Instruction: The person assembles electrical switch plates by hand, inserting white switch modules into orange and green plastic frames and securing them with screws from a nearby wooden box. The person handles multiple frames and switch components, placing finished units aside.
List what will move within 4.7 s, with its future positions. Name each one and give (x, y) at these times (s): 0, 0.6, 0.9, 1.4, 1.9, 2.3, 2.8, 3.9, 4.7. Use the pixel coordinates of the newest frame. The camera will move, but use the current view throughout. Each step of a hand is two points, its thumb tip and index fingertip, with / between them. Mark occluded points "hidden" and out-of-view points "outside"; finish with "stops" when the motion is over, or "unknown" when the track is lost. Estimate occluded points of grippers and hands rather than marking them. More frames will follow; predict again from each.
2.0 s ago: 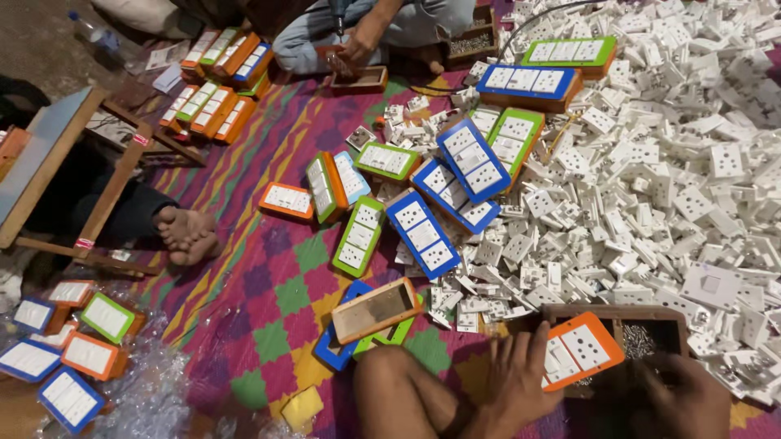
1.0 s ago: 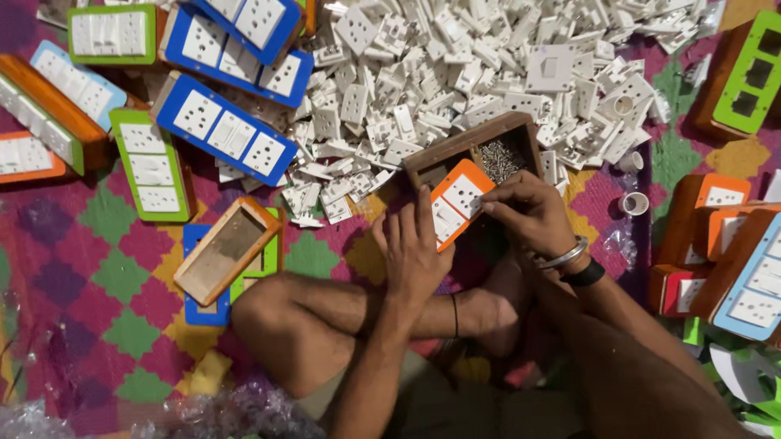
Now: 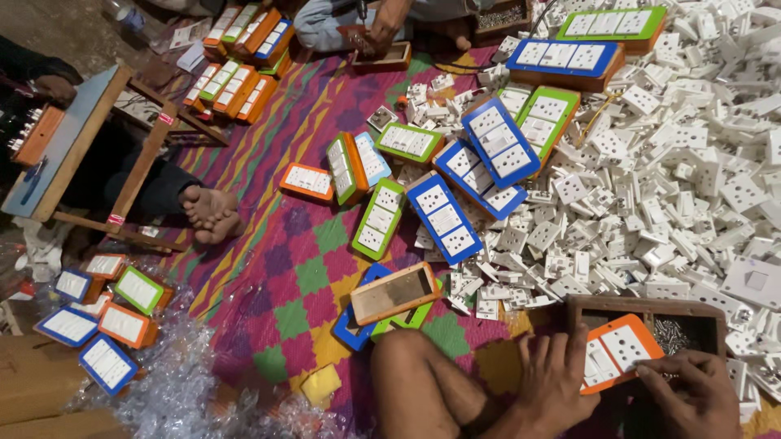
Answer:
orange switch plate with white modules: (614, 354) (604, 350) (583, 340) (568, 336) (589, 369) (602, 377) (603, 374) (566, 327) (547, 323)
left hand: (594, 393)/(577, 325) (579, 387)/(566, 319) (561, 378)/(548, 311) (554, 368)/(538, 308) (562, 407)/(558, 338) (575, 406)/(581, 344) (573, 396)/(582, 341) (562, 364)/(568, 307) (529, 324)/(555, 312)
right hand: (645, 376)/(649, 364) (628, 361)/(647, 339) (621, 349)/(635, 334) (638, 357)/(636, 346) (652, 385)/(657, 379) (623, 379)/(631, 371) (622, 372)/(634, 370) (638, 333)/(630, 331) (596, 317)/(598, 314)

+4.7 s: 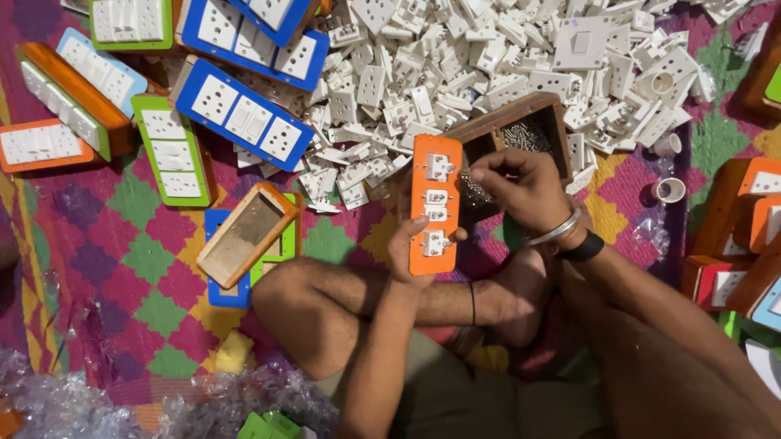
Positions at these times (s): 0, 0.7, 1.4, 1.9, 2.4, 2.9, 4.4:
orange switch plate with white modules: (434, 205) (456, 198) (446, 200) (443, 205) (443, 208) (444, 211) (405, 216)
left hand: (419, 216)/(438, 188) (438, 201)/(456, 176) (425, 204)/(445, 177) (421, 206)/(449, 190) (422, 212)/(445, 181) (423, 214)/(447, 187) (384, 227)/(410, 187)
right hand: (475, 177)/(475, 171) (483, 159)/(479, 162) (470, 164)/(474, 159) (464, 175)/(470, 164) (466, 176)/(471, 168) (467, 178)/(472, 168) (460, 205)/(459, 197)

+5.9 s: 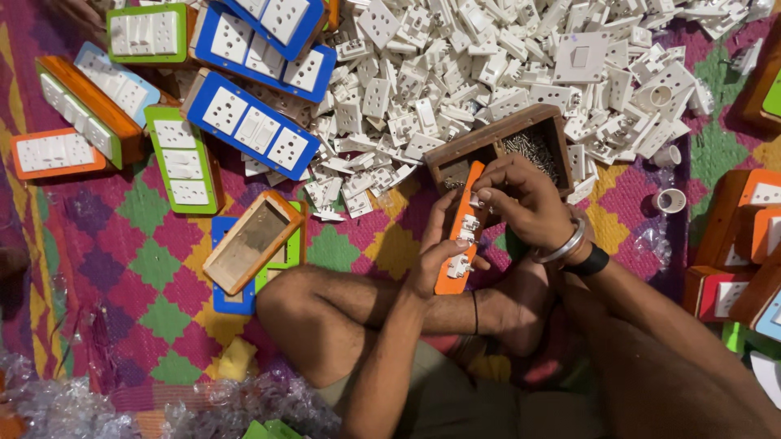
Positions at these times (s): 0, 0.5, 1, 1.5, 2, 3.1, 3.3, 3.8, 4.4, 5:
orange switch plate with white modules: (463, 228) (467, 220) (472, 221) (466, 220) (457, 222) (450, 214) (456, 224) (459, 229) (462, 220) (462, 222)
left hand: (463, 242)/(459, 188) (470, 228)/(464, 181) (475, 235)/(474, 185) (474, 238)/(467, 186) (473, 261)/(473, 202) (452, 224)/(441, 173) (456, 237)/(451, 186) (460, 248)/(459, 195) (466, 229)/(464, 184) (466, 231)/(462, 182)
right hand: (483, 193)/(479, 188) (480, 185)/(484, 172) (488, 175)/(494, 170) (489, 188)/(490, 175) (489, 195)/(480, 186) (498, 178)/(499, 172) (500, 191)/(495, 184) (491, 198)/(485, 191) (483, 188)/(486, 176) (476, 179)/(484, 170)

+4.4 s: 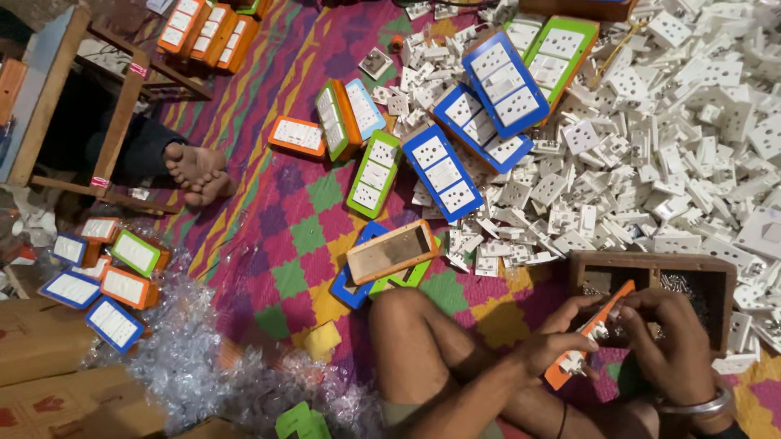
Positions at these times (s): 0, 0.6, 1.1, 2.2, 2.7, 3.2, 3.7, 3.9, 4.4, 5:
orange switch plate with white modules: (589, 334) (589, 336) (585, 338) (578, 331) (581, 348) (585, 350) (585, 348) (587, 348) (591, 357) (595, 360)
left hand: (591, 344)/(602, 303) (590, 345)/(602, 300) (587, 348)/(601, 305) (582, 339)/(589, 292) (590, 361)/(603, 313) (592, 362)/(607, 316) (591, 358)/(605, 312) (593, 361)/(608, 313) (601, 367)/(619, 322) (605, 372)/(621, 325)
right hand: (626, 315)/(633, 306) (621, 304)/(633, 300) (618, 309)/(628, 305) (643, 326)/(639, 313) (633, 331)/(628, 326) (633, 330)/(627, 325) (628, 328)/(634, 322) (621, 328)/(635, 322) (637, 327)/(647, 323) (643, 332)/(665, 328)

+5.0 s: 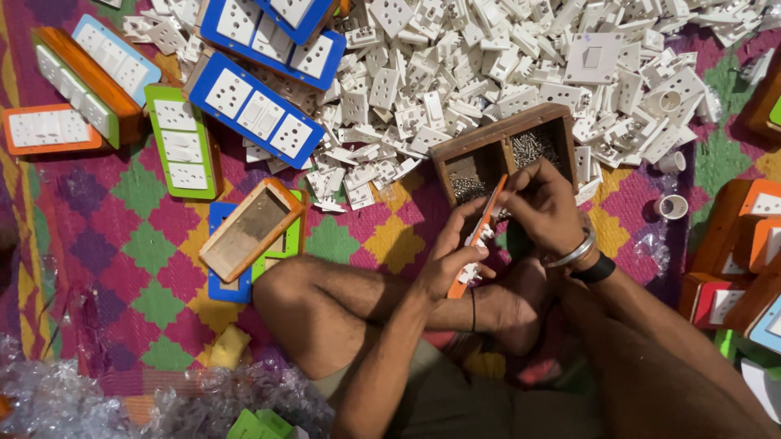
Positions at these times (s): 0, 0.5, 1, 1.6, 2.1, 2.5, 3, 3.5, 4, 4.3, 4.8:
orange switch plate with white modules: (477, 237) (474, 214) (268, 213) (133, 89) (155, 36) stops
orange wooden box with dark interior: (251, 229) (251, 229) (279, 227) (161, 88) (168, 89) stops
green plastic frame: (284, 241) (284, 241) (284, 241) (284, 241) (284, 241) (285, 225) (245, 220) (514, 225) (492, 221) (480, 231) (246, 230)
orange wooden box with pale interior: hidden hidden hidden (293, 227) (293, 227) (284, 217) (270, 201) (541, 207) (527, 197) (520, 202) (261, 216)
left hand: (482, 251)/(484, 200) (473, 259)/(469, 206) (276, 253)/(268, 195) (178, 103)/(71, 57) (239, 124)/(176, 103) (327, 208)/(254, 189) (285, 203)/(214, 162) (546, 256)/(516, 194) (524, 260)/(477, 190) (515, 264)/(478, 197) (272, 235)/(231, 209)
right hand: (504, 197)/(519, 185) (529, 173)/(528, 174) (540, 170)/(539, 172) (536, 164)/(532, 164) (544, 168)/(537, 167) (537, 168)/(534, 169) (526, 188)/(523, 182) (522, 263)/(521, 204) (508, 259)/(499, 211) (504, 261)/(495, 215) (513, 224)/(506, 190)

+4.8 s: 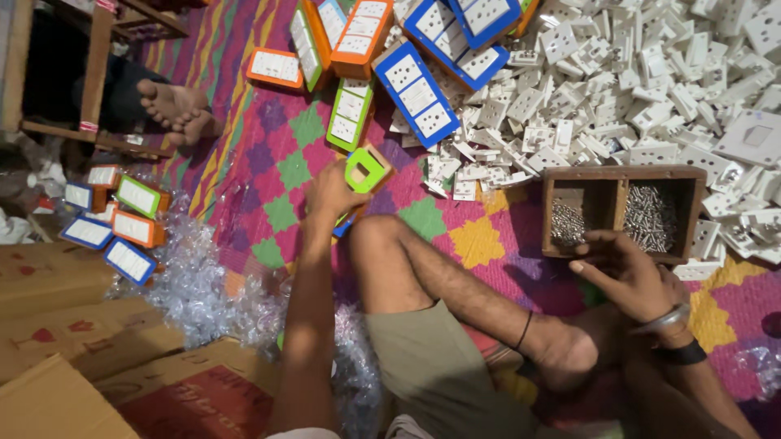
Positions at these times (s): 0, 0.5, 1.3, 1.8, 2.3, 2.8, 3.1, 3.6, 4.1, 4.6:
green plastic frame: (356, 180) (544, 243) (550, 210) (556, 202) (586, 215) (561, 184) (528, 162) (538, 169) (561, 184) (576, 187)
orange wooden box with pale interior: (370, 178) (345, 176) stops
white socket module: hidden hidden (709, 142) (633, 156) (550, 226) (528, 205) (499, 188) (507, 193) (529, 203) (543, 207)
left hand: (372, 192)/(353, 162) (566, 276)/(580, 211) (493, 184)/(535, 186) (502, 182)/(542, 178) (531, 199)/(566, 203) (522, 191)/(542, 171) (484, 170)/(503, 151) (495, 173)/(518, 158) (517, 183)/(544, 169) (533, 187)/(558, 173)
right hand: (581, 269)/(588, 236) (591, 256)/(590, 236) (696, 130)/(705, 119) (649, 166)/(657, 158) (558, 220)/(545, 193) (556, 221)/(562, 199) (574, 218)/(588, 209) (603, 223)/(612, 214) (641, 206)/(647, 198) (556, 233)/(551, 227)

